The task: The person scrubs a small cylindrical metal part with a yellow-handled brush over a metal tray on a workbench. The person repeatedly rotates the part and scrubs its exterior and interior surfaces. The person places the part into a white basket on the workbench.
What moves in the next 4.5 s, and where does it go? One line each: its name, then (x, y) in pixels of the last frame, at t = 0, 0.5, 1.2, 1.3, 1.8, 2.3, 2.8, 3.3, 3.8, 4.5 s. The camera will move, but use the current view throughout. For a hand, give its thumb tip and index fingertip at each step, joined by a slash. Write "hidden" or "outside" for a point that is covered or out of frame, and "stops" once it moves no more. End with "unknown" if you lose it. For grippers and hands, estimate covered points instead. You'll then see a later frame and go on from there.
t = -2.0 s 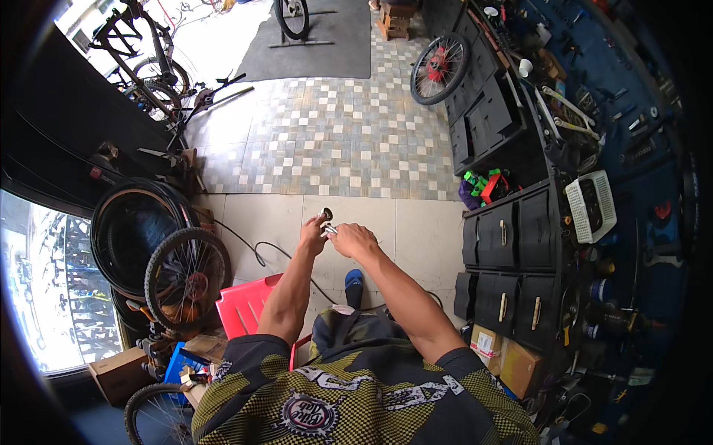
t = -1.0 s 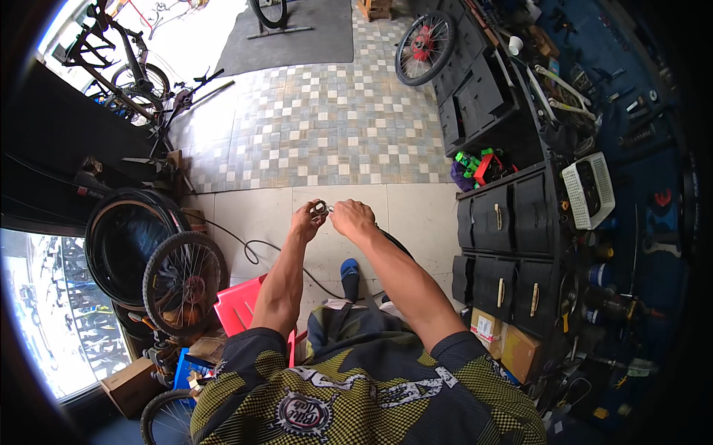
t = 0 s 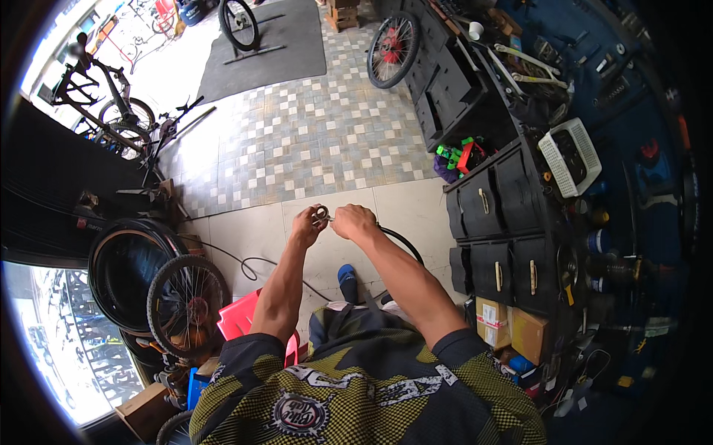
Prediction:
silver metal bearing cup: (321, 214) (391, 214) (521, 203) (524, 198) (525, 193) (568, 243) (580, 259) (581, 255) (570, 226) (561, 197)
air blow gun with black hose: (332, 219) (431, 231) (517, 226) (513, 223) (507, 232) hidden hidden hidden hidden hidden
left hand: (315, 205)/(320, 204) (397, 213)/(396, 206) (530, 195)/(534, 200) (533, 188)/(538, 195) (536, 188)/(534, 193) (581, 236)/(582, 242) (587, 252)/(590, 250) (591, 245)/(595, 245) (578, 219)/(581, 218) (565, 190)/(565, 193)
right hand: (332, 223)/(343, 223) (428, 237)/(432, 237) (512, 220)/(509, 226) (509, 218)/(506, 226) (506, 233)/(508, 230) (577, 258)/(584, 244) (588, 267)/(598, 254) (598, 249)/(584, 254) (588, 221)/(574, 229) (574, 203)/(575, 197)

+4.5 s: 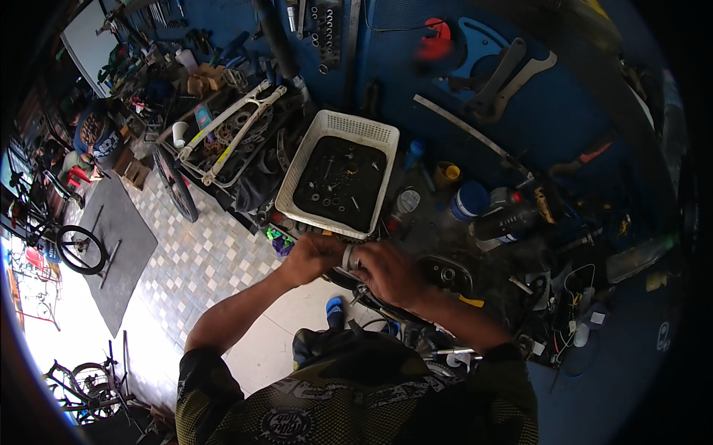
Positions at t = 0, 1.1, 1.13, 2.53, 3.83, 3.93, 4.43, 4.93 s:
silver metal bearing cup: (351, 257) (323, 260) (322, 260) (369, 175) stops
small cylindrical metal part: (448, 275) (448, 275) (448, 275) (448, 275) (430, 273) (433, 273) stops
left hand: (339, 262)/(345, 260) (319, 262)/(320, 262) (318, 262)/(320, 263) (379, 292)/(380, 286) (428, 283)/(433, 267) (431, 283)/(435, 266) (429, 284)/(439, 265) (419, 276)/(427, 260)
right hand: (359, 269)/(355, 261) (326, 272)/(327, 246) (326, 274)/(325, 247) (479, 227)/(485, 212) (471, 315)/(479, 303) stops

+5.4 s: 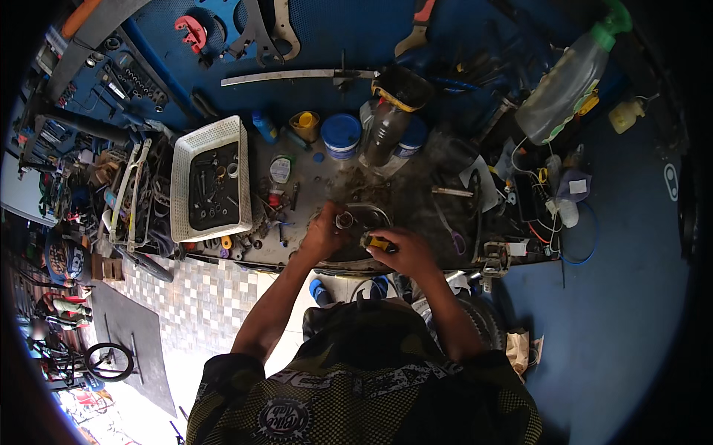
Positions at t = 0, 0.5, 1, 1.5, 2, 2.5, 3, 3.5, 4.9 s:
yellow-handled brush: (378, 243) (375, 242) (365, 224) (375, 235) (368, 242) (369, 223) (379, 220) (378, 227) (367, 239)
small cylindrical metal part: (344, 220) (334, 227) (343, 220) (328, 211) (334, 222) (331, 214) (337, 219) (336, 220) (337, 230)
left hand: (347, 230)/(343, 211) (337, 233)/(339, 215) (343, 230)/(345, 211) (321, 210)/(327, 198) (324, 213)/(333, 215) (325, 214)/(331, 205) (334, 224)/(338, 211) (334, 222)/(337, 209) (340, 241)/(338, 227)
right hand: (371, 250)/(380, 237) (367, 245)/(369, 236) (360, 216)/(360, 222) (372, 232)/(370, 228) (355, 235)/(362, 230) (363, 219)/(365, 227) (358, 218)/(359, 221) (362, 222)/(365, 224) (355, 231)/(361, 230)

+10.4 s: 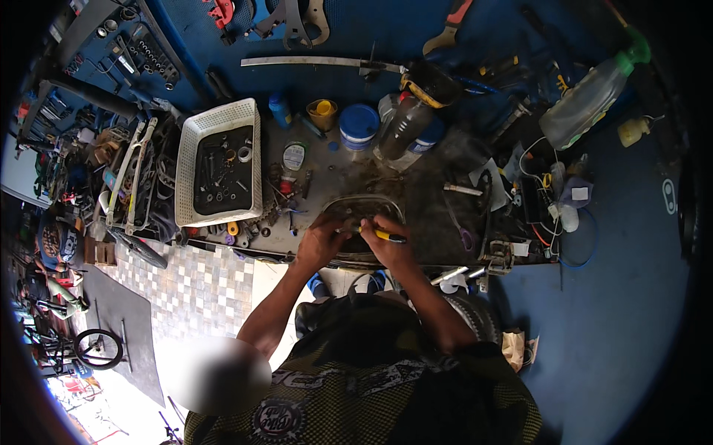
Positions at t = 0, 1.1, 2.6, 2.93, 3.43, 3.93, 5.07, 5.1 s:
right hand: (363, 223)/(375, 233) (363, 226)/(371, 227) (356, 222)/(370, 230) (357, 225)/(371, 233) (352, 228)/(364, 231) (361, 238)/(367, 234) (354, 220)/(367, 232) (356, 218)/(368, 231)

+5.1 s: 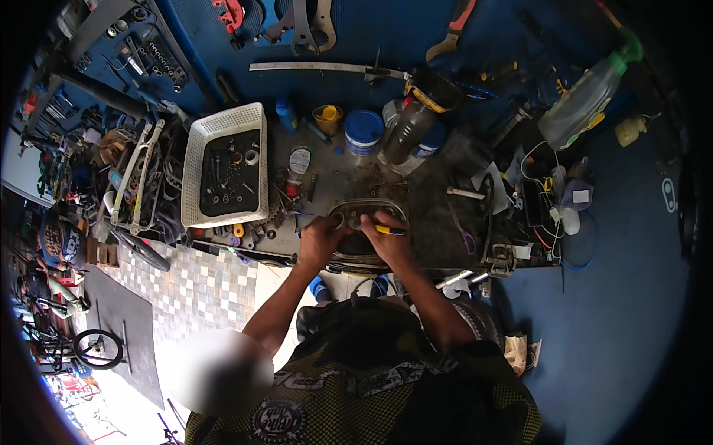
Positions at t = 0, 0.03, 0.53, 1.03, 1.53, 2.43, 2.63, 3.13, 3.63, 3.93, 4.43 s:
yellow-handled brush: (381, 228) (382, 228) (383, 224) (388, 220) (385, 236) (381, 219) (383, 218) (385, 228) (381, 222) (381, 223) (376, 245)
left hand: (348, 233)/(337, 220) (347, 232)/(337, 219) (347, 230)/(337, 220) (350, 233)/(340, 223) (346, 230)/(336, 208) (340, 231)/(339, 211) (338, 231)/(338, 210) (342, 229)/(340, 203) (338, 230)/(333, 210) (340, 234)/(334, 214) (343, 240)/(343, 220)
right hand: (359, 218)/(371, 230) (361, 217)/(372, 230) (362, 212)/(375, 224) (369, 213)/(379, 220) (370, 232)/(379, 233) (362, 211)/(370, 221) (363, 211)/(370, 221) (370, 223)/(369, 223) (364, 212)/(366, 223) (363, 216)/(371, 224) (359, 236)/(363, 231)

